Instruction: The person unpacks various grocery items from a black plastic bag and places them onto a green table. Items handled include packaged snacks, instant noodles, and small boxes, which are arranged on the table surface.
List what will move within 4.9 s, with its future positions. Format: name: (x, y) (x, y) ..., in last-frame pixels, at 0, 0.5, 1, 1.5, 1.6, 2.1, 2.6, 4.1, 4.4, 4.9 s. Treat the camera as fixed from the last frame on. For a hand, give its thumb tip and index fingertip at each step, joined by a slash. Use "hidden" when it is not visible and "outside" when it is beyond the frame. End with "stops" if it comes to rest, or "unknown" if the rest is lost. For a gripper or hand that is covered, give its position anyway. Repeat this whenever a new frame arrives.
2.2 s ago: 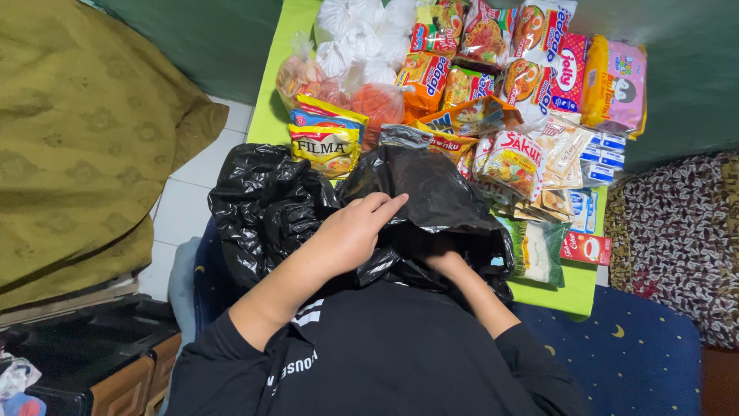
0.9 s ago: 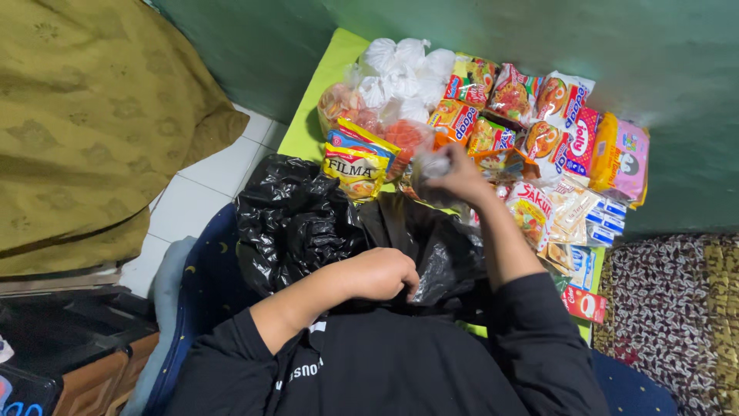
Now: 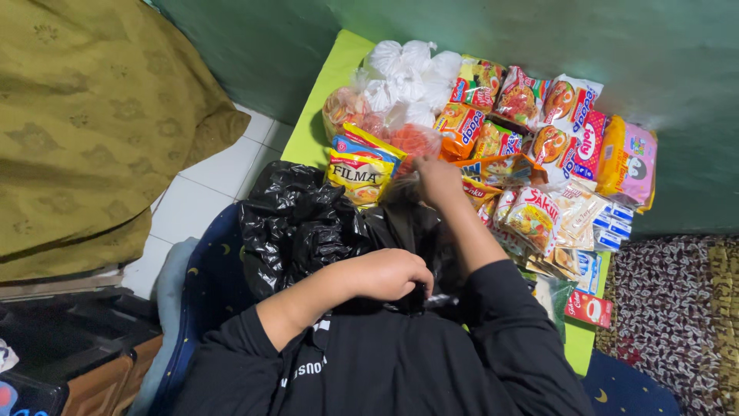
black plastic bag: (413, 245) (447, 255) (460, 262) (454, 263) (454, 263) (454, 257) (441, 253) (448, 246) (453, 258) (447, 255)
knotted clear bag of brown spice: hidden hidden hidden hidden hidden hidden hidden (489, 282) (504, 198) (455, 201)
left hand: (408, 288)/(426, 295) (438, 232)/(433, 223) (439, 227)/(436, 221) (424, 225)/(424, 219) (425, 225)/(425, 218) (423, 226)/(424, 218) (421, 226)/(421, 220) (430, 256)/(420, 246) (421, 274)/(419, 258) (419, 271)/(412, 258)
right hand: (418, 179)/(416, 165) (460, 296)/(448, 282) (435, 268)/(435, 259) (416, 237)/(419, 231) (416, 237)/(417, 228) (391, 234)/(393, 229) (418, 222)/(426, 226) (516, 300)/(534, 291) (516, 221)/(535, 218) (462, 197)/(466, 194)

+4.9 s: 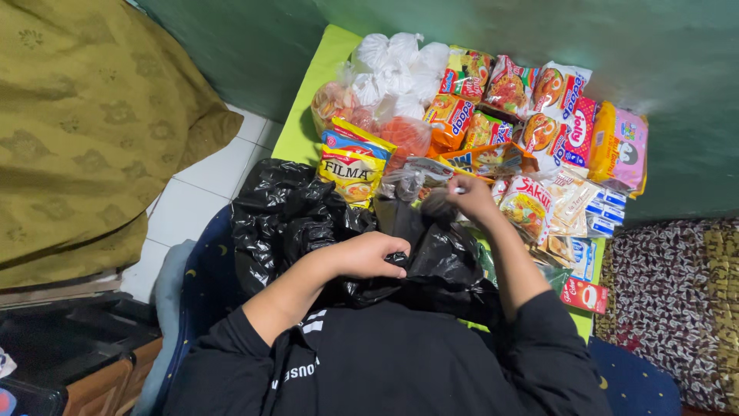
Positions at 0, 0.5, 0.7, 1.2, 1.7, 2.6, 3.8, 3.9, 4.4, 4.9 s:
black plastic bag: (430, 260) (428, 261) (425, 268) (430, 269) (437, 268) (428, 265) (402, 259) (396, 267) (419, 278) (419, 278)
rendang seasoning packet: hidden hidden hidden hidden hidden hidden (429, 262) (442, 263) (438, 203) (428, 211)
left hand: (402, 277)/(396, 264) (403, 273)/(399, 260) (408, 264)/(402, 252) (418, 244)/(408, 237) (416, 254)/(411, 251) (398, 258)/(394, 254) (396, 215)/(388, 209) (390, 222)/(384, 213) (420, 216)/(427, 193) (412, 221)/(417, 199)
right hand: (449, 199)/(453, 197) (433, 186)/(437, 174) (455, 191)/(462, 176) (447, 297)/(445, 296) (429, 330)/(426, 327) (370, 266)/(365, 251) (443, 264)/(437, 258) (465, 255)/(456, 244) (466, 207)/(454, 195) (459, 200)/(457, 171)

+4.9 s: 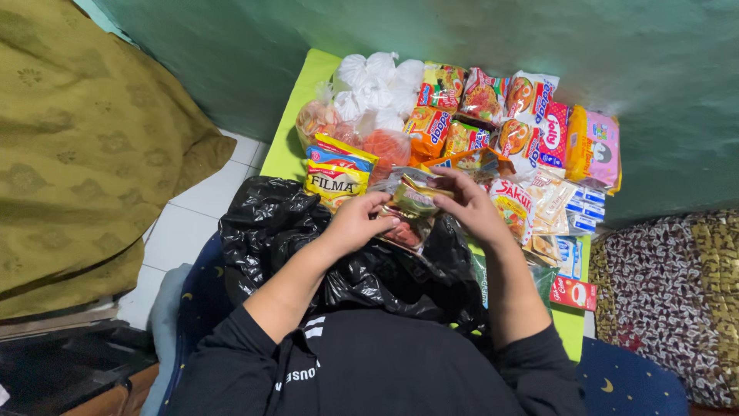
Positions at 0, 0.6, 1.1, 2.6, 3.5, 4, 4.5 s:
black plastic bag: (404, 275) (404, 275) (407, 266) (403, 264) (415, 257) (412, 255) (396, 257)
rendang seasoning packet: (410, 213) (418, 206) (429, 170) (416, 176) stops
left hand: (395, 222)/(399, 202) (400, 224)/(402, 209) (386, 266)/(389, 228) (382, 255)/(388, 234) (394, 228)/(396, 216) (386, 259)/(393, 247) (379, 270)/(384, 262)
right hand: (437, 199)/(434, 172) (437, 170)/(433, 174) (444, 164)/(436, 151) (442, 182)/(441, 177) (405, 259)/(410, 242) (391, 256)/(392, 250) (451, 286)/(449, 269)

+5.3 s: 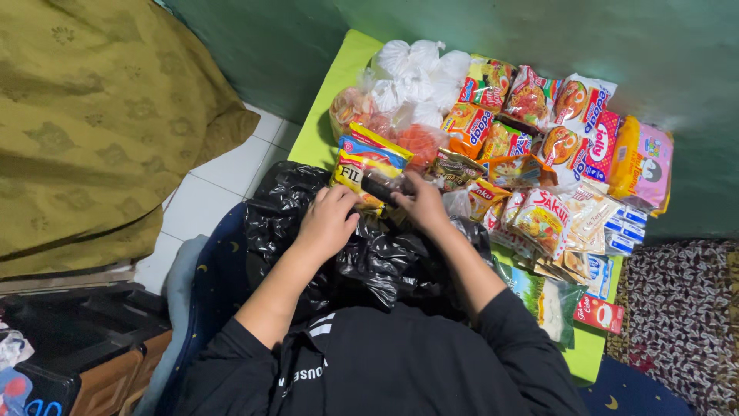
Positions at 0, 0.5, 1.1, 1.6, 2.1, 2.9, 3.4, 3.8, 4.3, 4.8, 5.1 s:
black plastic bag: (404, 260) (404, 260) (404, 260) (438, 269) (449, 267) (445, 270) (414, 299) stops
clear packet of cinnamon sticks: (383, 187) (369, 202) stops
second clear packet of cinnamon sticks: hidden hidden hidden hidden hidden (422, 275) (443, 275) (425, 218) (400, 174) (374, 191) (355, 193)
left hand: (357, 217)/(358, 200) (356, 221)/(360, 207) (383, 237)/(387, 227) (394, 256)/(414, 253) (402, 260)/(430, 234) (383, 264)/(415, 234) (421, 273)/(453, 237) (416, 223)/(419, 193) (377, 195)/(360, 152) (308, 227)/(319, 223) (306, 232)/(314, 232)
right hand: (394, 196)/(402, 175) (373, 209)/(384, 197) (421, 199)/(420, 199) (440, 311)/(418, 301) (427, 290)/(422, 288) (424, 288)/(436, 279) (465, 265)/(450, 251) (447, 226)/(426, 227) (413, 180)/(421, 154) (384, 199)/(388, 181) (366, 209)/(371, 194)

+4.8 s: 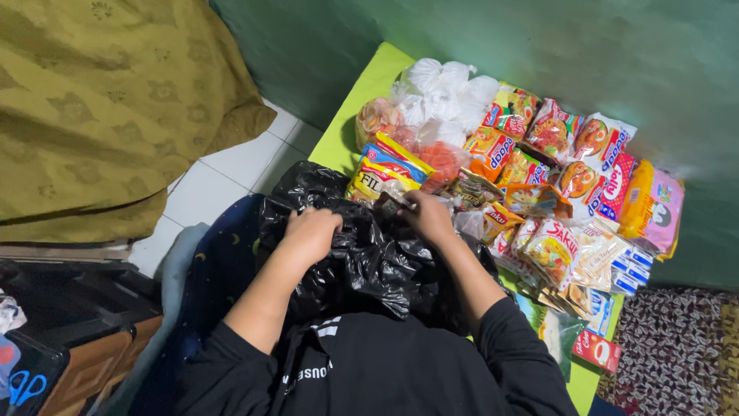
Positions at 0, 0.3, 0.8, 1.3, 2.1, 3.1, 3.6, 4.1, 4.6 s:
black plastic bag: (398, 268) (398, 268) (398, 268) (398, 268) (433, 277) (440, 298) (449, 292) (453, 280) (451, 286)
second clear packet of cinnamon sticks: (393, 206) (372, 206) (370, 204) (379, 207) stops
left hand: (326, 233)/(336, 231) (322, 239)/(329, 239) (338, 256)/(336, 234) (404, 278)/(404, 270) (404, 292)/(413, 293) (426, 281)/(421, 281) (398, 287)/(433, 260) (419, 262)/(444, 247) (414, 275)/(439, 266)
right hand: (400, 214)/(406, 198) (382, 223)/(387, 209) (377, 223)/(382, 210) (465, 280)/(456, 273) (451, 319)/(470, 269) (473, 318)/(470, 297) (439, 339)/(463, 320) (435, 273)/(434, 256) (418, 272)/(419, 250)

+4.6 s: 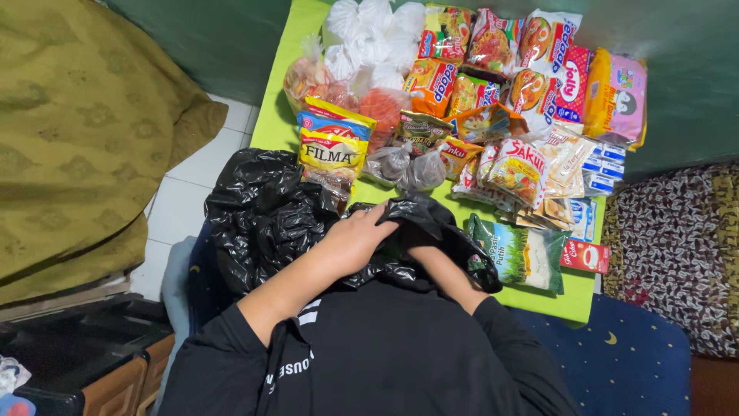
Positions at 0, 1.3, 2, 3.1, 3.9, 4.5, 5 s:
black plastic bag: (418, 240) (426, 254) (419, 250) (421, 244) (432, 244) (443, 241) (437, 242)
small green and white packet: hidden (479, 192) (431, 201) (432, 195) stops
green and magenta sachet: hidden hidden hidden hidden hidden (420, 262) (439, 265)
left hand: (372, 242)/(395, 225) (366, 256)/(392, 246) (367, 257)/(394, 251) (389, 246)/(406, 238) (396, 250)/(425, 234) (393, 245)/(421, 226) (383, 246)/(409, 233)
right hand: (394, 230)/(391, 207) (480, 207)/(485, 180) (435, 205)/(440, 189) (450, 261)/(450, 258) (451, 270)/(460, 264) (457, 278)/(457, 267) (471, 271)/(471, 266)

